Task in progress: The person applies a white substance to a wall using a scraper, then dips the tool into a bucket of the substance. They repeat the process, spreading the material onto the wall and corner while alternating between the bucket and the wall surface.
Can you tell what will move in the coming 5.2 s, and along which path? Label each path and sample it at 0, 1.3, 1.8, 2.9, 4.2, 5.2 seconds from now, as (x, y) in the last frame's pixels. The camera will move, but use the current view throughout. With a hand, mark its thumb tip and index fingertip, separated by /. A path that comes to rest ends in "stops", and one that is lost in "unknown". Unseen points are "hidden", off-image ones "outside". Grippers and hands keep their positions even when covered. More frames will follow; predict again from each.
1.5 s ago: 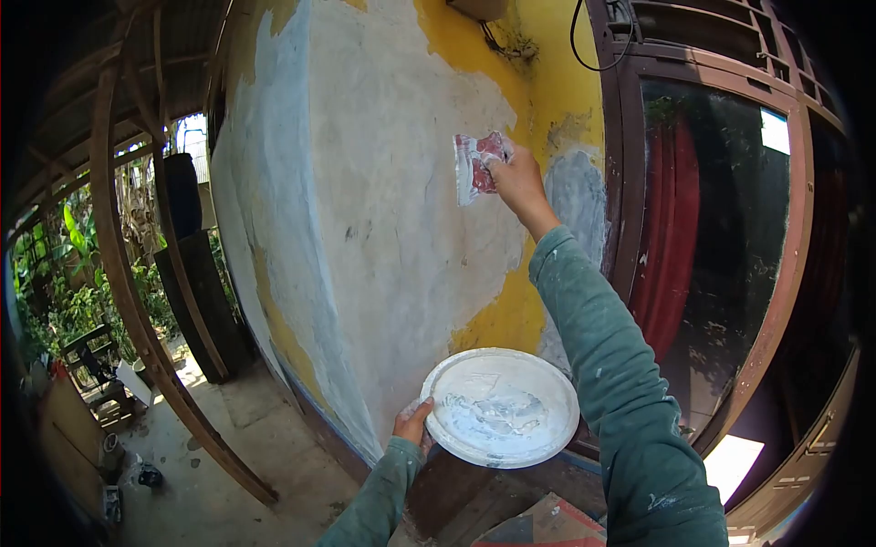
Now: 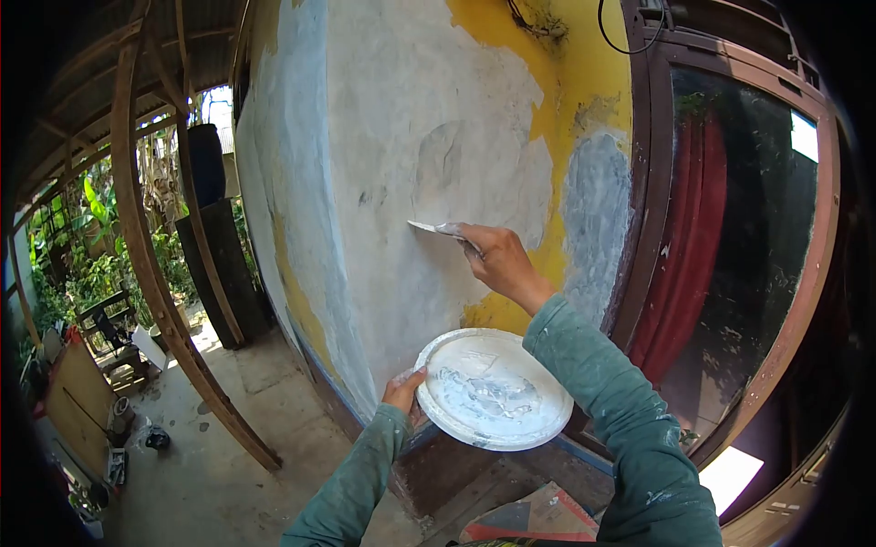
red putty scraper: (442, 230) (391, 223) (421, 269) (506, 407) (405, 372) (432, 260)
round white bucket lid with putty: (494, 390) (493, 419) (486, 426) (496, 435) (473, 461) (458, 464)
left hand: (421, 370)/(431, 371) (430, 401)/(437, 400) (427, 412)/(432, 410) (431, 414)/(439, 412) (412, 447)/(416, 441) (411, 443)/(418, 436)
right hand: (470, 237)/(453, 221) (420, 250)/(403, 221) (441, 300)/(420, 280) (530, 419)/(510, 412) (402, 399)/(409, 377) (441, 249)/(445, 250)

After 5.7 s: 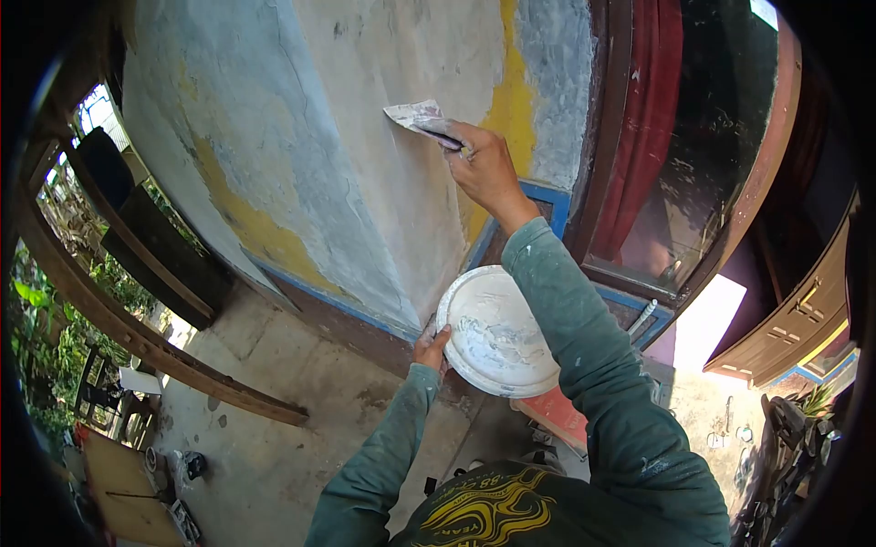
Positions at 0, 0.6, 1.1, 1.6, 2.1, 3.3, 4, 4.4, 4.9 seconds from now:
red putty scraper: (422, 122) (472, 160) (463, 172) (537, 271) (545, 271) (468, 232) (484, 214) (452, 255) (446, 286)
round white bucket lid with putty: (501, 331) (503, 337) (501, 327) (509, 324) (534, 309) (515, 290) (519, 287) (522, 298) (531, 316)
left hand: (447, 325)/(450, 320) (445, 331)/(449, 332) (444, 323)/(447, 321) (448, 319)/(450, 314) (467, 286)/(472, 284) (461, 296)/(462, 291) (464, 294)/(464, 288) (469, 308)/(469, 303) (479, 324)/(476, 320)
right hand: (449, 148)/(437, 125) (478, 179)/(471, 157) (460, 203)/(456, 182) (555, 280)/(541, 266) (572, 283)/(555, 274) (475, 228)/(472, 223) (488, 227)/(488, 211) (463, 266)/(461, 248) (462, 294)/(458, 277)

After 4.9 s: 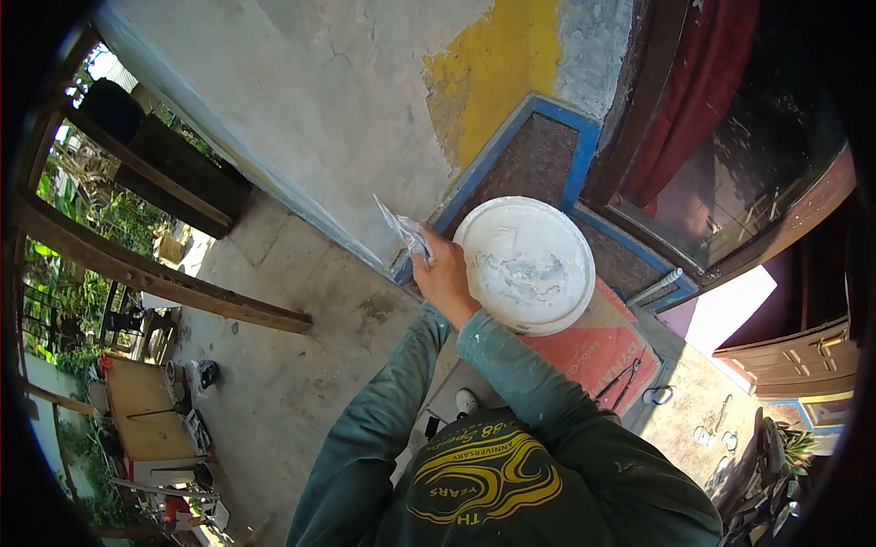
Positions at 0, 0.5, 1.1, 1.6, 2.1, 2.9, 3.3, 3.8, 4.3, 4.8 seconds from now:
red putty scraper: (402, 228) (383, 265) (422, 226) (398, 92) (356, 106) (341, 185) hidden hidden hidden hidden
round white bucket lid with putty: (521, 265) (518, 281) (512, 283) (522, 275) (514, 287) (517, 257) (519, 226) (515, 217) (524, 216) (514, 221)
left hand: (458, 266)/(458, 258) (455, 279)/(455, 273) (455, 279)/(454, 279) (459, 269)/(462, 258) (453, 284)/(455, 272) (450, 261)/(452, 248) (454, 232)/(455, 222) (456, 229)/(453, 221) (461, 226)/(459, 219) (455, 235)/(458, 228)
right hand: (422, 240)/(419, 218) (389, 286)/(389, 258) (433, 216)/(426, 204) (411, 68)/(404, 67) (387, 138)/(372, 111) (372, 190)/(349, 157) unknown

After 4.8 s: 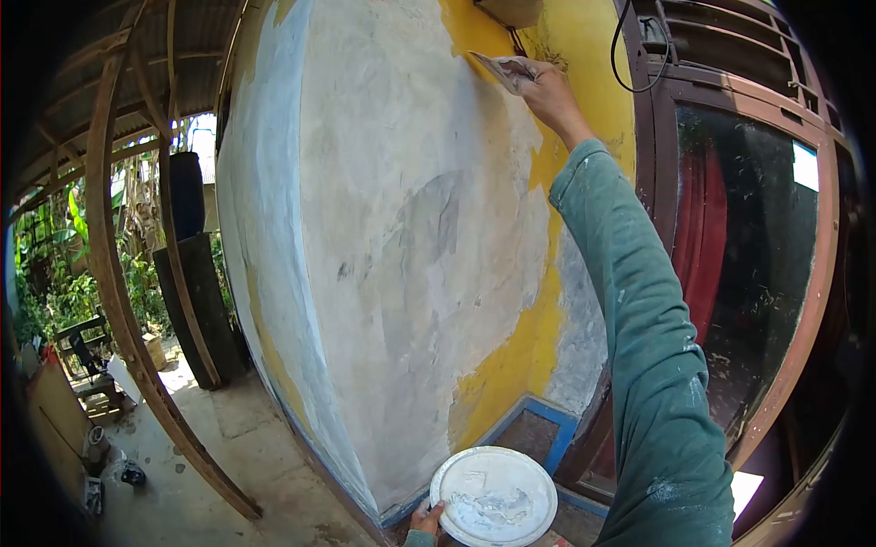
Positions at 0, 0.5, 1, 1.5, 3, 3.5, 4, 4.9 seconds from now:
red putty scraper: (504, 71) (521, 149) (531, 159) (438, 40) (387, 435) outside outside outside
round white bucket lid with putty: (493, 498) (498, 497) (495, 498) (493, 498) outside outside outside outside
left hand: (442, 501)/(444, 497) (446, 503)/(446, 496) (444, 503)/(443, 497) (444, 505)/(444, 500) (382, 536)/(389, 527) outside outside (246, 523)/(259, 525)
right hand: (515, 78)/(502, 62) (541, 164)/(523, 147) (538, 171)/(531, 156) (447, 44)/(438, 35) (421, 464)/(390, 434) outside outside outside

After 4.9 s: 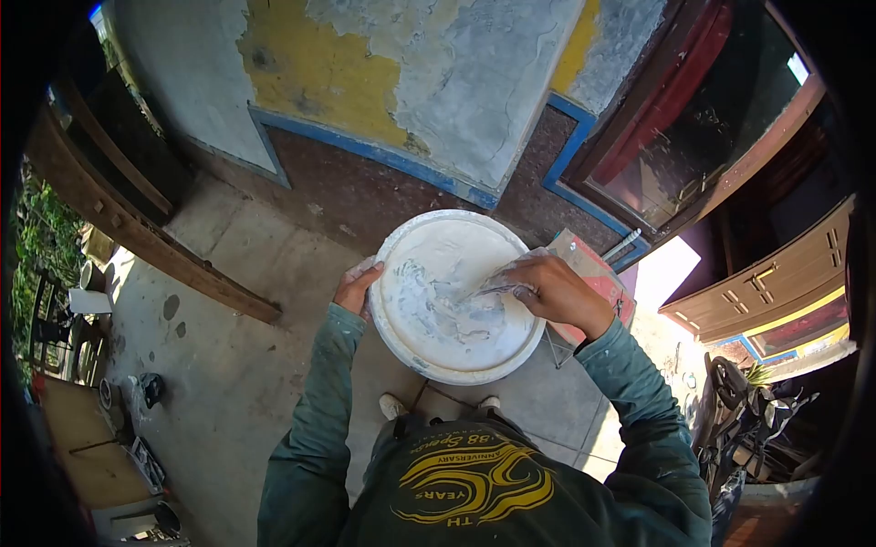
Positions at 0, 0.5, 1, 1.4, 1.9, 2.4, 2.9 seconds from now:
red putty scraper: (498, 280) (442, 220) (401, 193) (374, 211) (441, 187) (482, 162) (439, 141)
round white bucket lid with putty: (457, 297) (426, 263) (384, 231) (356, 236) (399, 229) (392, 223) (390, 221)
left hand: (381, 266)/(390, 261) (355, 217)/(368, 216) (333, 181)/(348, 183) (326, 180)/(339, 184) (365, 176)/(380, 178) (378, 172)/(394, 177) (378, 172)/(395, 177)
right hand: (522, 298)/(501, 281) (468, 243)/(447, 228) (416, 220)/(408, 201) (375, 234)/(370, 217) (444, 195)/(450, 192) (471, 166)/(489, 163) (427, 152)/(444, 142)

